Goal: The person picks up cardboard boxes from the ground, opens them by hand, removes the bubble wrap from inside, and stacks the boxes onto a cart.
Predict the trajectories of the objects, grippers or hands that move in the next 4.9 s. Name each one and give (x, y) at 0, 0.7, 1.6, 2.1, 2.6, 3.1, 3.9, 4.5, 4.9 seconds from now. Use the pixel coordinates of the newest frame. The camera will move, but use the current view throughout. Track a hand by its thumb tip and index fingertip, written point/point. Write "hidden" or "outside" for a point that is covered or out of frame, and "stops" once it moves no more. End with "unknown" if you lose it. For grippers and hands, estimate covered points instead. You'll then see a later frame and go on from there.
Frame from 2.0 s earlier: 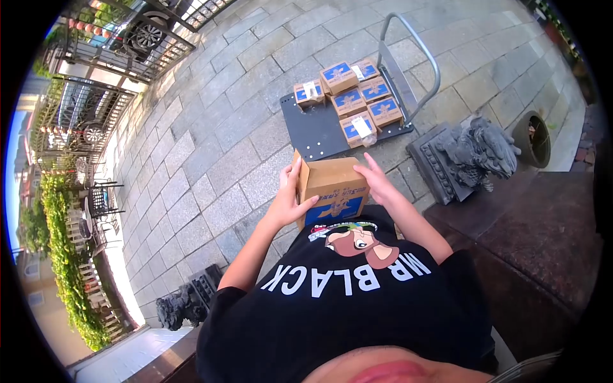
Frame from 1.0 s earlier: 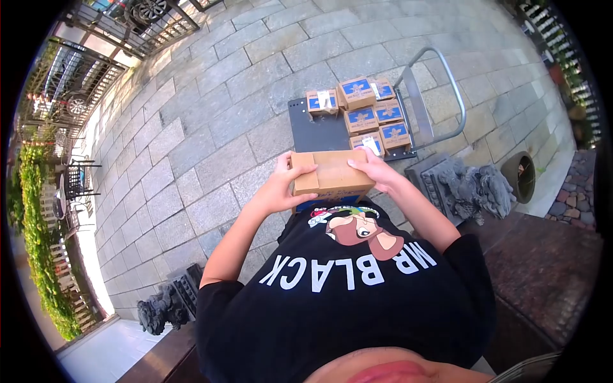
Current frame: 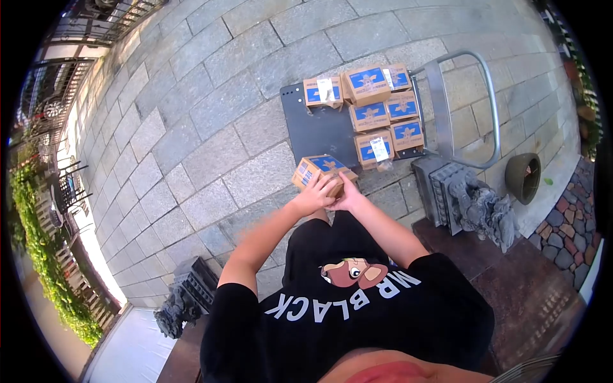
small cardboard box with blue print: (324, 175) (333, 125) (342, 122) stops
left hand: (326, 202)/(334, 198) (300, 233)/(300, 226) (295, 230)/(294, 225) (263, 230)/(262, 228) (299, 211)/(294, 208) (372, 275)/(371, 270) (399, 271)/(395, 269) (415, 299)/(412, 294) (414, 312)/(410, 308)
right hand: (342, 171)/(327, 182) (334, 126)/(344, 140) (340, 142)/(347, 148) (378, 255)/(373, 259) (321, 295)/(321, 294) (302, 304)/(302, 304) (352, 326)/(349, 323) (391, 316)/(388, 314) (407, 306)/(405, 306)

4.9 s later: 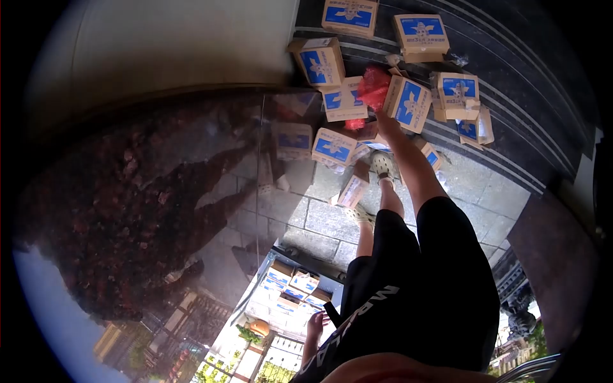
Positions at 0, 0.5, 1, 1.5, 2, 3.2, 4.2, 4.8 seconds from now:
cardboard box with blue print and loose tape: (407, 103) (408, 98) (429, 123) (313, 322) (318, 378) outside outside outside
red bubble wrap: (374, 87) (373, 88) (389, 135) (325, 322) (337, 360) outside outside outside
left hand: (322, 313)/(325, 311) (325, 308)/(329, 307) (309, 282)/(312, 273) (251, 348)/(261, 327) outside/(303, 379) outside outside outside
right hand: (375, 122)/(382, 113) (387, 112)/(389, 109) (490, 174)/(491, 180) (388, 340)/(392, 340) outside outside outside outside

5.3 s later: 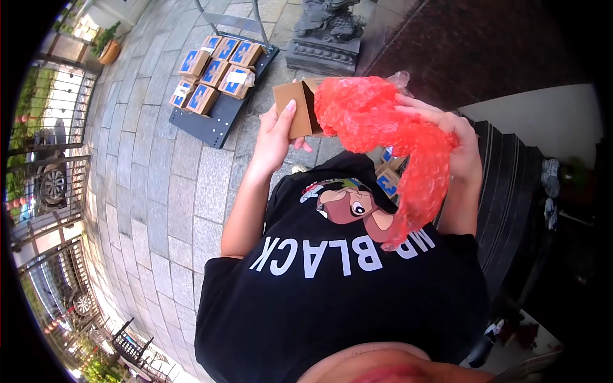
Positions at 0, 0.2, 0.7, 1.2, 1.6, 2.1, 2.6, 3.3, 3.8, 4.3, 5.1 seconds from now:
cardboard box with blue print and loose tape: (314, 107) (314, 111) (300, 103) (290, 98) (273, 93) (254, 88) (273, 93) (285, 129) (303, 99) (283, 95) (274, 104)
red bubble wrap: (393, 134) (365, 149) (353, 144) (356, 131) (342, 120) (330, 113) (347, 119) (316, 141) (357, 131) (319, 89) (294, 91)
left hand: (294, 103)/(302, 93) (293, 111)/(295, 88) (310, 122)/(312, 95) (323, 133)/(328, 102) (317, 135)/(321, 95) (308, 125)/(309, 85) (304, 128)/(307, 90) (256, 102)/(277, 109) (274, 88)/(293, 93) (244, 98)/(262, 87) (236, 124)/(256, 105)
right hand: (423, 144)/(433, 139) (404, 171)/(418, 159) (370, 148)/(373, 122) (353, 112)/(350, 92) (326, 95)/(321, 80) (308, 93)/(299, 67) (330, 113)/(320, 81) (322, 129)/(319, 101) (326, 80)/(325, 67) (329, 105)/(321, 85) (333, 88)/(333, 47)

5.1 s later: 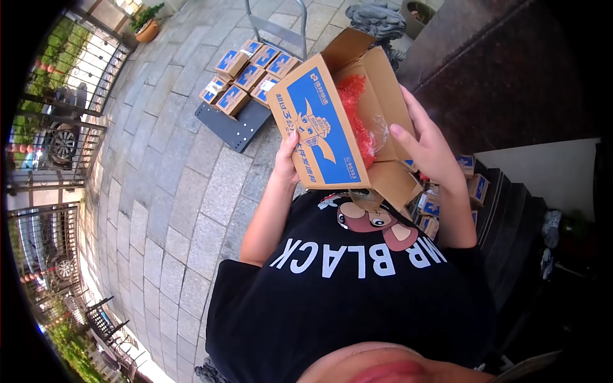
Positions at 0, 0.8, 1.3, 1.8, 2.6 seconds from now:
cardboard box with blue print and loose tape: (335, 124) (333, 130) (349, 165) (329, 143) (293, 123)
red bubble wrap: (356, 117) (355, 127) (375, 169) (357, 144) hidden
left hand: (291, 133)/(311, 120) (292, 135)/(318, 126) (310, 152)/(333, 148) (295, 144)/(315, 140) (267, 116)/(263, 116)
right hand: (397, 123)/(401, 87) (384, 168)/(387, 152) (419, 128)/(396, 92) (432, 120)/(393, 94) (305, 117)/(304, 124)

